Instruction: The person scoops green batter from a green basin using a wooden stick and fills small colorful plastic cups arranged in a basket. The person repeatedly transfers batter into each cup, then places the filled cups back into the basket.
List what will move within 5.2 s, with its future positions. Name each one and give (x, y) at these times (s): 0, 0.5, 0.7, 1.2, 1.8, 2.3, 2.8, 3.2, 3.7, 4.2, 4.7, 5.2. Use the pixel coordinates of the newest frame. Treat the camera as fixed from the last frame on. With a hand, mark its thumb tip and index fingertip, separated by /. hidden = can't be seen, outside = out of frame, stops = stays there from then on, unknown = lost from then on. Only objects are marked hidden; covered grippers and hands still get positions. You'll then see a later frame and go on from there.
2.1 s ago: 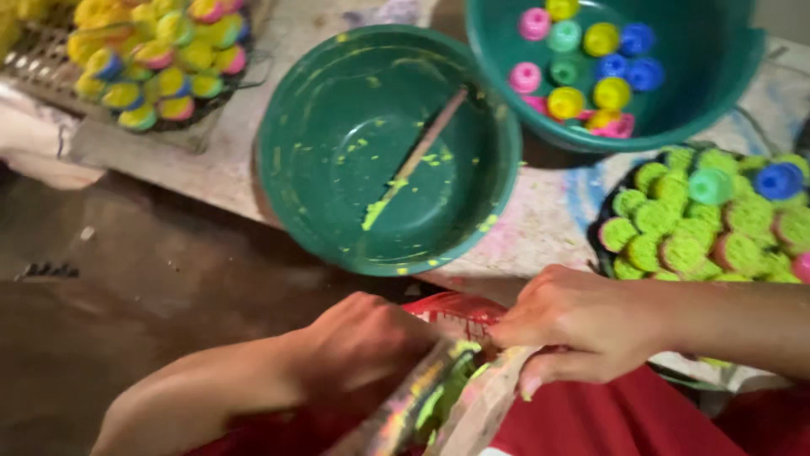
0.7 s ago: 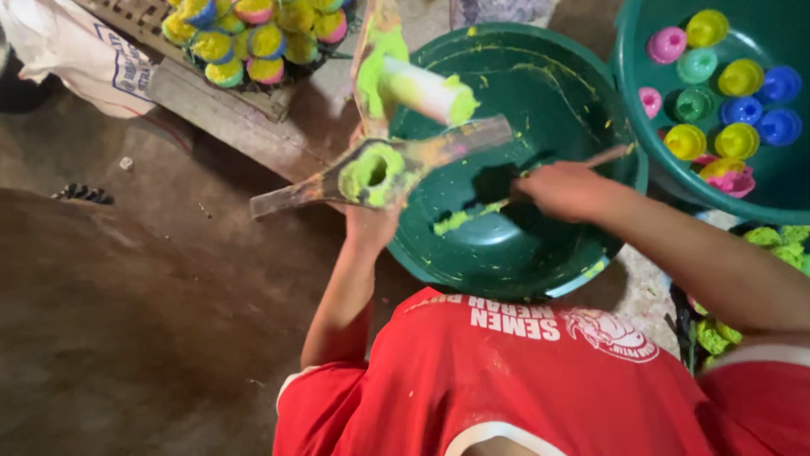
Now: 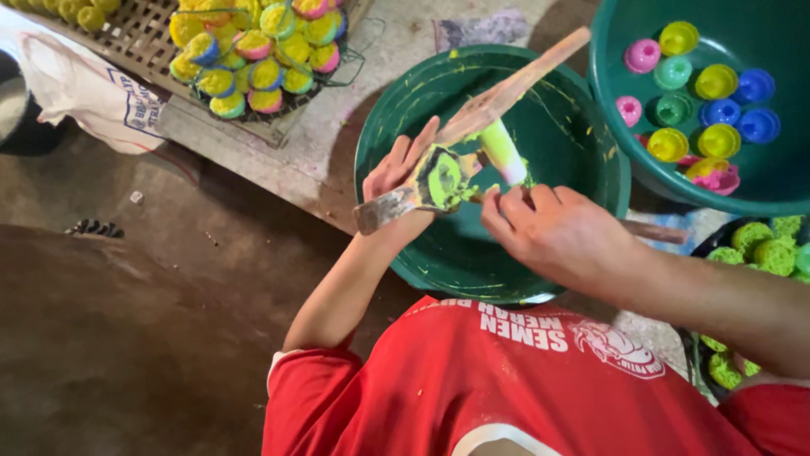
wooden stick: (557, 213) (483, 190) (490, 171) (514, 164) (575, 195) (529, 181) (513, 192) (509, 159) (501, 160) (528, 196) (546, 169) (554, 192)
wooden press base with brass barrel: (438, 180) (398, 123) (390, 111) (396, 120) (461, 141) (449, 137) (444, 147) (460, 156) (441, 149) (409, 137) (439, 157) (456, 147)
wooden press handle with white plunger: (485, 114) (394, 28) (388, 17) (419, 33) (499, 78) (489, 59) (472, 59) (503, 66) (476, 53) (432, 43) (489, 60) (493, 66)
left hand: (450, 176)/(443, 131) (407, 117)/(382, 85) (409, 115)/(394, 80) (434, 137)/(393, 75) (471, 144)/(441, 77) (484, 147)/(457, 98) (477, 149)/(436, 93) (488, 159)/(450, 101) (472, 153)/(440, 100) (451, 137)/(412, 85) (465, 160)/(454, 120) (474, 148)/(436, 75)
right hand: (526, 215)/(499, 189) (498, 213)/(490, 173) (510, 205)/(499, 173) (521, 205)/(518, 177) (601, 229)/(567, 186) (553, 227)/(537, 183) (540, 205)/(541, 236) (548, 185)/(541, 222) (536, 185)/(518, 221) (556, 218)/(542, 235) (566, 196)/(552, 165) (557, 201)/(535, 178)

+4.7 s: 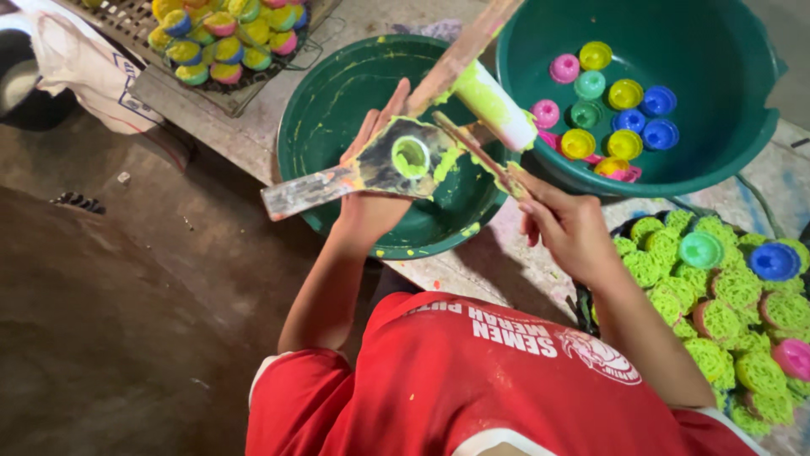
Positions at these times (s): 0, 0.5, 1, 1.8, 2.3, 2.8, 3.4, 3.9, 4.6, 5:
wooden stick: (509, 177) (516, 201) (619, 157) (531, 169) (524, 165) (516, 169) (572, 164) (538, 154) (554, 159) (539, 164)
wooden press base with brass barrel: (405, 160) (422, 151) (356, 153) (389, 161) (421, 169) (398, 146) (438, 185) (442, 167) (446, 172) (448, 179)
wooden press handle with white plunger: (458, 66) (462, 72) (419, 82) (440, 47) (469, 58) (423, 22) (482, 88) (458, 65) (470, 73) (477, 96)
left hand: (431, 164)/(421, 123) (440, 152)/(405, 76) (390, 180)/(388, 157) (432, 191)/(435, 178) (464, 204)/(460, 184) (441, 181)/(431, 144) (461, 179)/(430, 102) (458, 177)/(454, 130) (458, 183)/(462, 149) (456, 188)/(460, 138)
right hand: (526, 205)/(515, 174) (518, 209)/(498, 186) (631, 189)/(615, 146) (546, 192)/(545, 161) (535, 194)/(535, 175) (531, 186)/(525, 153) (582, 184)/(570, 150) (552, 187)/(545, 138) (563, 178)/(565, 142) (548, 192)/(546, 157)

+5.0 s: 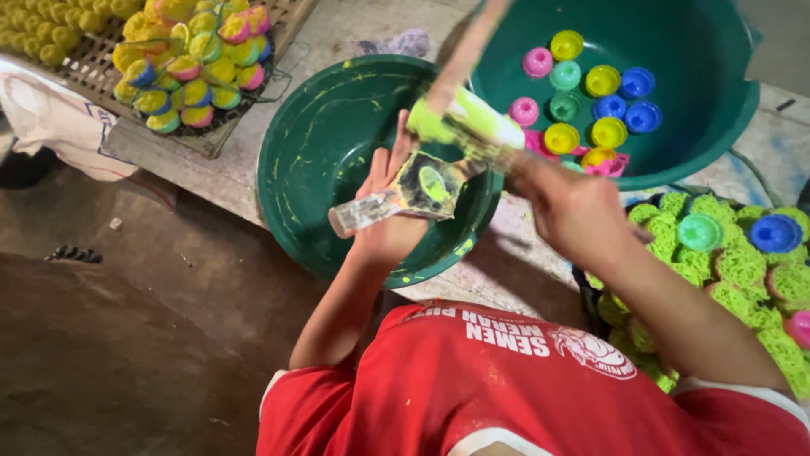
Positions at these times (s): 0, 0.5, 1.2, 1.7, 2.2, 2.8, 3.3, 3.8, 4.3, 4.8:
wooden stick: (513, 160) (545, 227) (584, 219) (578, 163) (569, 200) (500, 128) (570, 128) (519, 151) (501, 188) (553, 172)
wooden press base with brass barrel: (429, 185) (418, 191) (363, 200) (379, 199) (365, 192) (399, 165) (370, 164) (373, 220) (356, 238) (365, 233)
wooden press handle with white plunger: (445, 101) (460, 121) (440, 141) (448, 148) (416, 128) (402, 74) (391, 66) (414, 133) (430, 165) (441, 185)
left hand: (438, 192)/(435, 143) (436, 192)/(423, 142) (403, 214)/(403, 162) (394, 211)/(397, 149) (394, 199)/(365, 128) (425, 175)/(369, 101) (408, 199)/(397, 149) (395, 255)/(414, 214) (350, 270)/(395, 232) (350, 263)/(396, 241)
right hand: (525, 186)/(518, 152) (529, 231)/(497, 194) (598, 221)/(565, 199) (611, 186)/(556, 162) (588, 195)/(551, 175) (521, 155)/(517, 129) (583, 163)/(566, 128) (514, 175)/(510, 155) (507, 198)/(496, 175) (544, 193)/(525, 167)

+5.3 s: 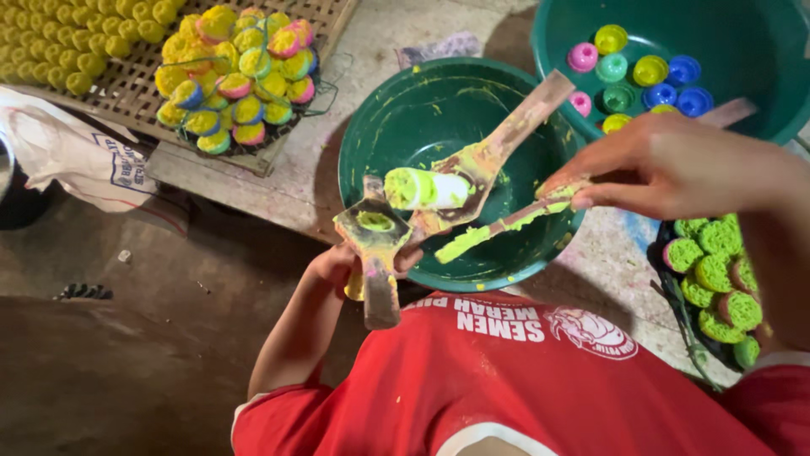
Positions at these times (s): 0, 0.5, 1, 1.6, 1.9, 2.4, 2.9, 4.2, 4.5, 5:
wooden stick: (570, 198) (504, 169) (511, 208) (539, 217) (540, 197) (544, 199) (541, 198) (568, 192) (546, 185) (551, 200)
wooden press base with brass barrel: (373, 227) (389, 226) (397, 232) (380, 226) (387, 224) (389, 228) (386, 227) (385, 234) (384, 232) (407, 178)
wooden press handle with white plunger: (463, 184) (431, 139) (446, 155) (430, 143) (432, 146) (433, 154) (429, 153) (422, 157) (428, 165) (454, 129)
left hand: (359, 268)/(393, 252) (398, 256)/(428, 216) (412, 271)/(412, 206) (398, 263)/(394, 192) (404, 259)/(400, 196) (407, 260)/(413, 212) (405, 262)/(414, 211) (408, 250)/(389, 177) (409, 248)/(393, 173) (430, 185)/(415, 152)
right hand: (574, 195)/(547, 177) (517, 197)/(505, 158) (524, 228)/(508, 206) (554, 230)/(537, 208) (550, 213)/(541, 187) (559, 215)/(551, 190) (552, 215)/(544, 189) (579, 208)/(561, 187) (557, 200)/(538, 177) (509, 201)/(494, 176)

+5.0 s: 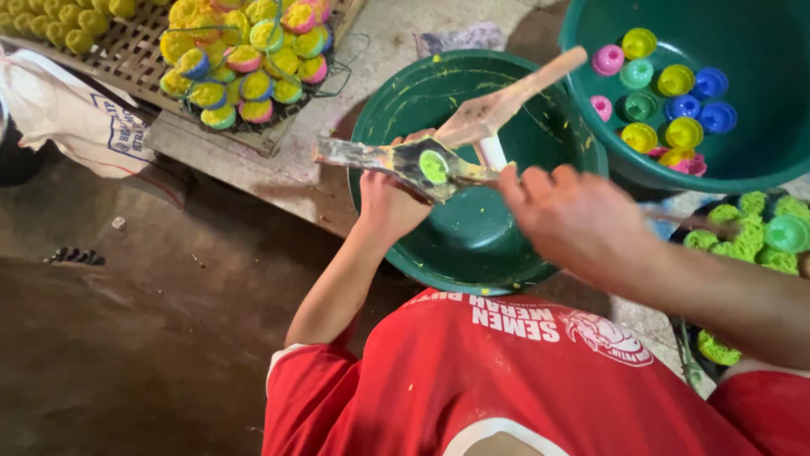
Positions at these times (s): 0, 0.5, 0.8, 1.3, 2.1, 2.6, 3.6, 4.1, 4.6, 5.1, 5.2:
wooden stick: (576, 200) (534, 173) (504, 193) (490, 223) (488, 186) (480, 171) (513, 190) (555, 198) (498, 208) stops
wooden press base with brass barrel: (427, 168) (394, 150) (393, 146) (374, 139) (366, 135) (372, 139) (380, 141) (433, 190) (679, 277) outside outside
wooden press handle with white plunger: (478, 122) (429, 87) (420, 76) (393, 56) (386, 40) (395, 44) (409, 77) (527, 105) outside outside outside
left hand: (449, 178)/(436, 142) (426, 155)/(403, 115) (420, 147)/(404, 116) (412, 138)/(393, 103) (406, 141)/(372, 92) (402, 136)/(378, 107) (389, 141)/(364, 99) (463, 221)/(477, 204) (701, 326)/(724, 285) outside outside
right hand: (532, 199)/(518, 172) (555, 199)/(514, 145) (532, 229)/(502, 190) (507, 224)/(483, 231) (498, 198)/(470, 193) (490, 198)/(477, 164) (528, 207)/(501, 163) (581, 198)/(563, 165) outside outside outside

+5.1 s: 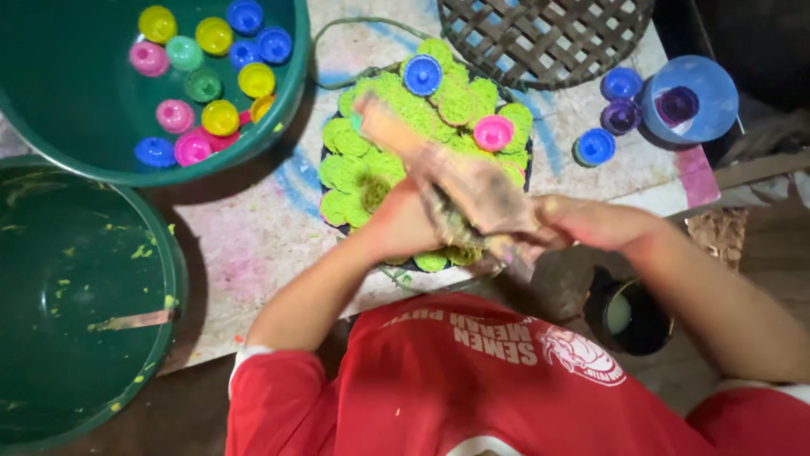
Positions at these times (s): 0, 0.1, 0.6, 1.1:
wooden press base with brass barrel: (458, 223) (491, 177) (452, 123) (485, 96)
wooden press handle with white plunger: (471, 184) (498, 115) (482, 79) (504, 50)
left hand: (481, 228)/(483, 184) (491, 203)/(508, 131) (347, 3)/(379, 19) outside/(400, 17)
right hand: (538, 208)/(482, 222) (581, 170)/(522, 209) (543, 101)/(512, 155) (554, 44)/(557, 115)

